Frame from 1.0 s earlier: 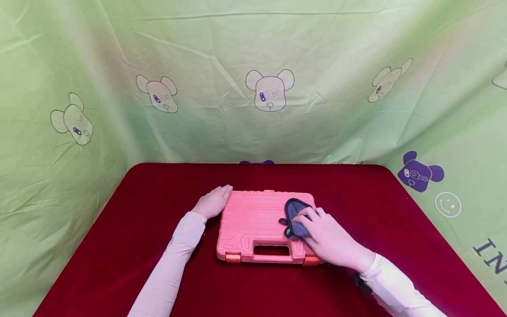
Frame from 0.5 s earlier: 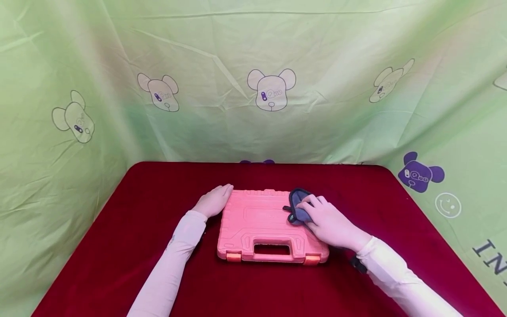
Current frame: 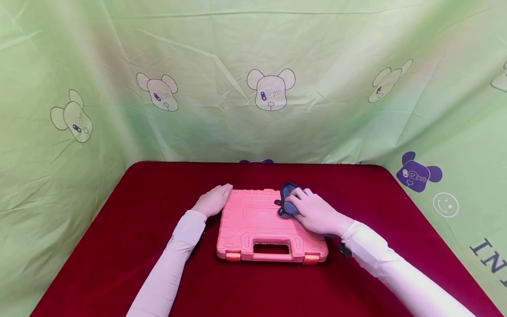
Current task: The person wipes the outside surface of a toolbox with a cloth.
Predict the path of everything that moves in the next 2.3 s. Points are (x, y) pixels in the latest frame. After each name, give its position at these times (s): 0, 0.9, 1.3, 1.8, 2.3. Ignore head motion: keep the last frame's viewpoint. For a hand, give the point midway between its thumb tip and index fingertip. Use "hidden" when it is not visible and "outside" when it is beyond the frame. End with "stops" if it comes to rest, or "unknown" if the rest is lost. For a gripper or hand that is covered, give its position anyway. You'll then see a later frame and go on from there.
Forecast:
dark blue-gray cloth: (290, 202) (257, 198) (247, 200) (287, 199) (362, 230)
right hand: (293, 208) (259, 207) (248, 209) (290, 209) (360, 226)

